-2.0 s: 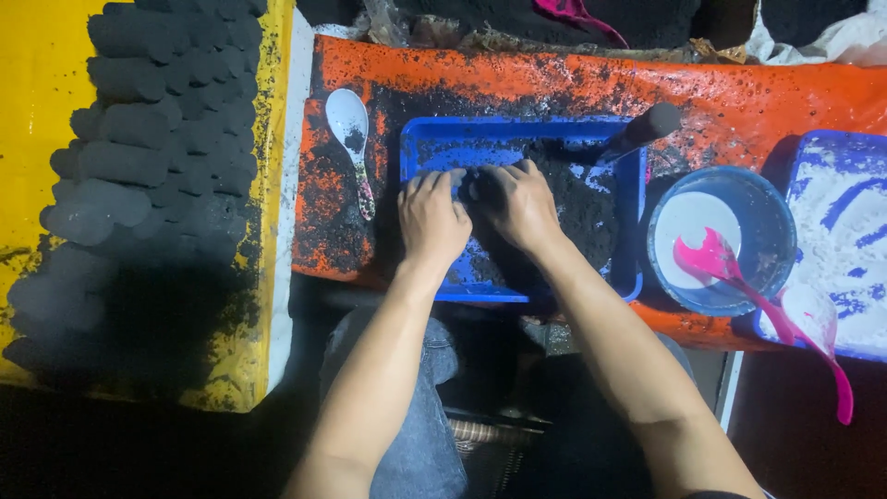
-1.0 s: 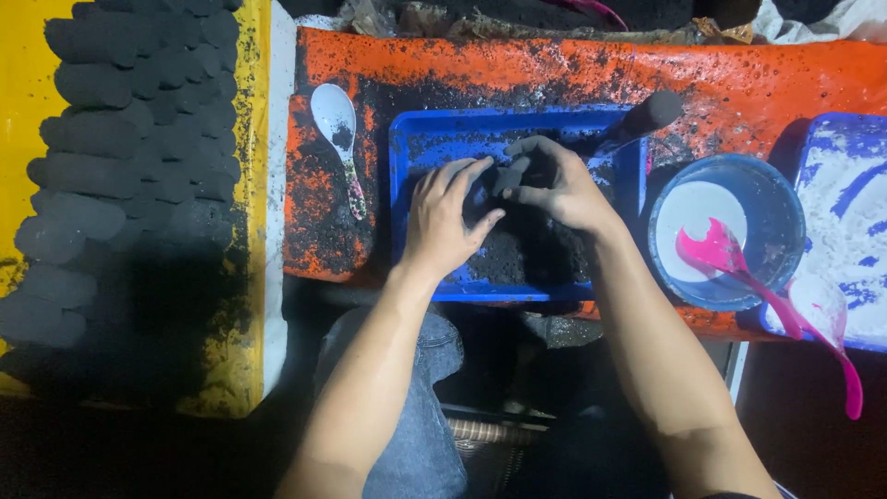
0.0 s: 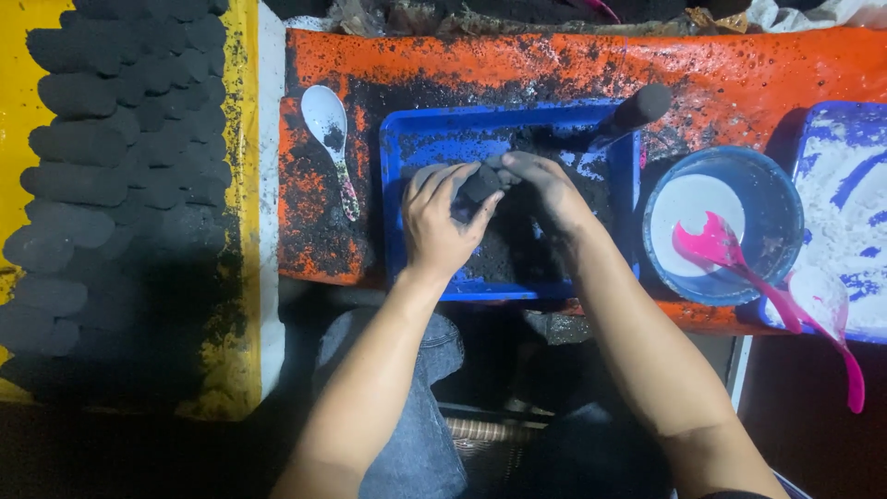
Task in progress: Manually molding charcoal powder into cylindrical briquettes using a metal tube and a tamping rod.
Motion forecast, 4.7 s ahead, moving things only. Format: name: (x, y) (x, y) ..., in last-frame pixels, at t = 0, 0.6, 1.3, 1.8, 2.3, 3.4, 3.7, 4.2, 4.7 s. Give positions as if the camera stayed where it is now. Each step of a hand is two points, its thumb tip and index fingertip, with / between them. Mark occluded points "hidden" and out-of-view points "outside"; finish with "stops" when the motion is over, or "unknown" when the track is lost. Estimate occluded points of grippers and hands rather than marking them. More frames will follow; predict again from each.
cylindrical charcoal briquette: (475, 190) (481, 192) (412, 178) outside outside (26, 197) (31, 200) (26, 193) (26, 193)
left hand: (496, 192)/(478, 165) (507, 203)/(483, 164) (434, 184)/(419, 150) outside (2, 227)/outside (38, 219)/(21, 178) (44, 216)/(37, 172) (40, 230)/(18, 168) outside
right hand: (488, 146)/(500, 150) (500, 172)/(485, 160) (550, 141)/(521, 148) (529, 151)/(517, 163) (529, 155)/(531, 159) (533, 151)/(533, 156) (530, 156)/(538, 158) (533, 155)/(522, 155) (553, 175)/(553, 173)

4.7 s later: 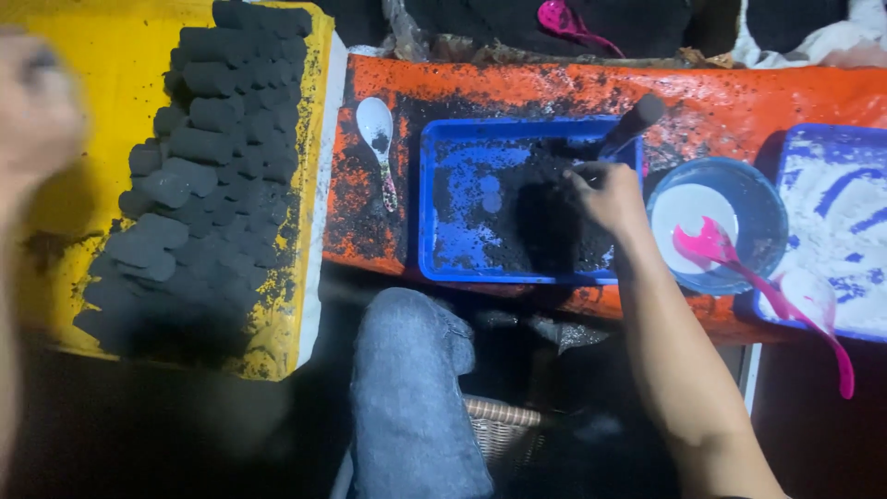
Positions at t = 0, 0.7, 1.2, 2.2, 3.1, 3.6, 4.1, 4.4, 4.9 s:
metal tube mold: (611, 146) (597, 143) (598, 140) (543, 152) (466, 178) (473, 180) (478, 181) (475, 179) (494, 177)
dark tamping rod: (636, 121) (638, 115) (644, 112) (616, 111) (622, 126) stops
left hand: (59, 73)/(58, 98) (601, 168)/(592, 120) (607, 149)/(607, 122) (532, 177)/(547, 139) (486, 185)/(465, 164) (490, 187)/(472, 165) (495, 188)/(477, 164) (495, 184)/(474, 162) (513, 184)/(493, 160)
right hand: (568, 175)/(568, 174) (620, 141)/(658, 114) (627, 125)/(653, 100) (617, 104)/(639, 86) (650, 107)/(678, 101) (652, 120)/(673, 115) (565, 251)/(580, 214) (595, 236)/(595, 238) (593, 241)/(592, 246)

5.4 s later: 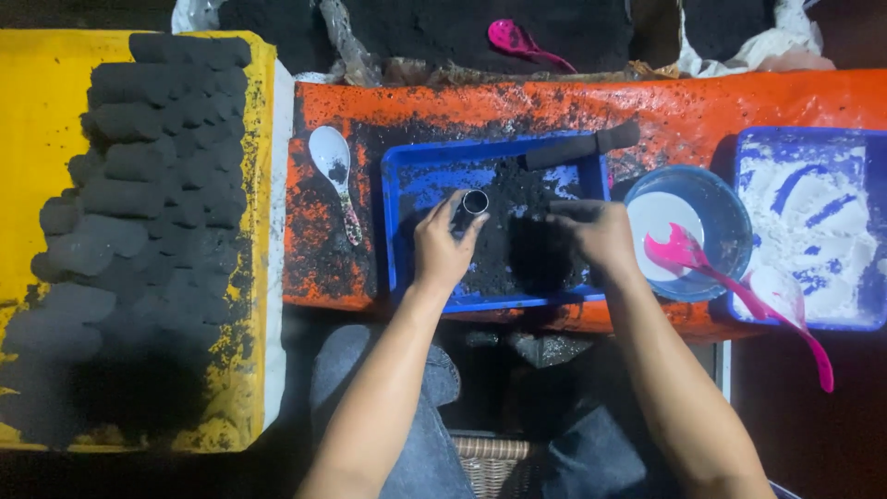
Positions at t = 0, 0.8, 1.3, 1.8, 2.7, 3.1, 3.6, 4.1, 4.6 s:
right hand: (550, 223)/(549, 211) (481, 213)/(484, 197) (485, 199)/(483, 196) (532, 218)/(538, 199) (490, 259)/(491, 253) (506, 261)/(512, 269) (527, 225)/(528, 217) (480, 194)/(475, 181) (478, 199)/(473, 182)

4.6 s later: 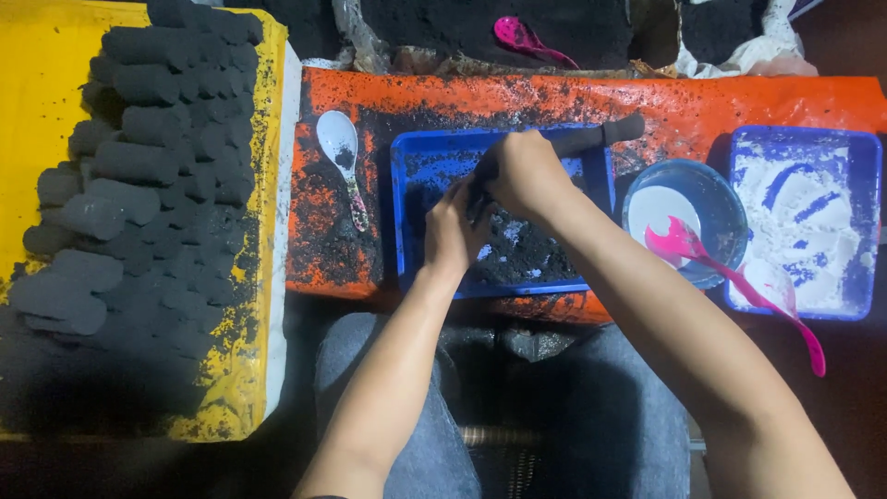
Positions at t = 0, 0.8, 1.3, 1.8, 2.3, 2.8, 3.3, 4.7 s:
right hand: (491, 183)/(486, 167) (537, 247)/(549, 186) (536, 236)/(536, 230) (554, 211)/(553, 204) (484, 183)/(478, 168) (485, 186)/(481, 170) (510, 194)/(501, 168) (525, 231)/(523, 231)

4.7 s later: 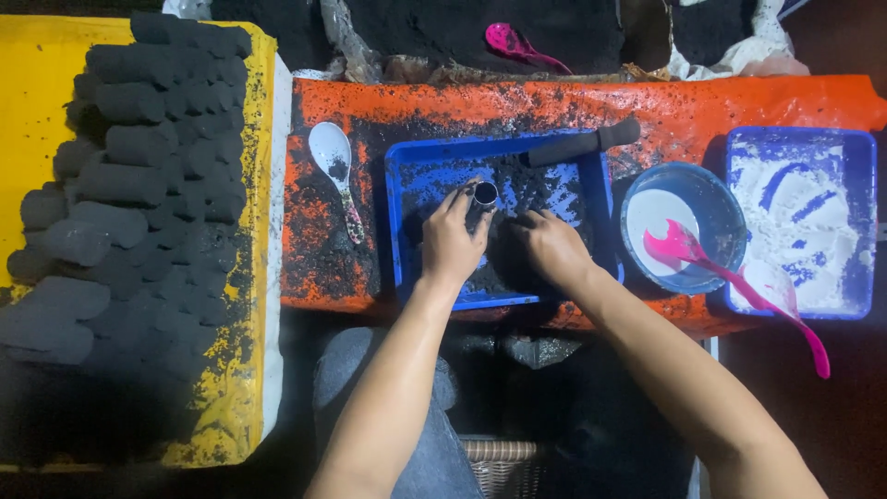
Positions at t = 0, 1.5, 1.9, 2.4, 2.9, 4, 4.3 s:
left hand: (491, 215)/(479, 189) (489, 213)/(476, 183) (483, 212)/(479, 178) (471, 218)/(479, 178) (467, 215)/(477, 179) (488, 216)/(482, 180) (484, 217)/(484, 174)
right hand: (522, 238)/(520, 238) (483, 188)/(477, 176) (505, 204)/(492, 187) (496, 226)/(487, 199) (491, 232)/(486, 208) (612, 115)/(655, 123) (595, 111)/(614, 113)

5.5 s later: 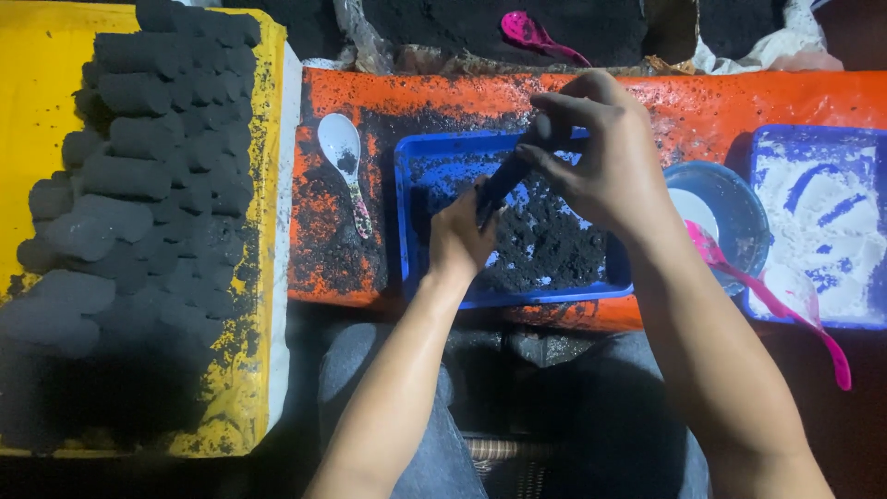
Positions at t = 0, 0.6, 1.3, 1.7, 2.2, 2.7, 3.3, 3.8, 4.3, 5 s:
metal tube mold: (489, 197) (489, 201) (506, 208) (499, 202) (481, 202) (481, 207) (489, 208) (482, 205) (481, 211) (483, 212)
dark tamping rod: (528, 150) (512, 161) (529, 173) (537, 166) (547, 110) (553, 117) hidden hidden (534, 126) hidden
left hand: (496, 211)/(483, 175) (490, 215)/(487, 205) (506, 143)/(535, 141) (521, 118)/(534, 163) (571, 105)/(534, 131) (569, 119)/(526, 136) (541, 134)/(509, 144) (530, 125)/(503, 151) (535, 134)/(504, 139) (573, 121)/(524, 117)
right hand: (520, 147)/(535, 97) (499, 188)/(508, 129) (479, 221)/(493, 184) (481, 215)/(489, 181) (475, 220)/(480, 198) (476, 223)/(480, 205) stops

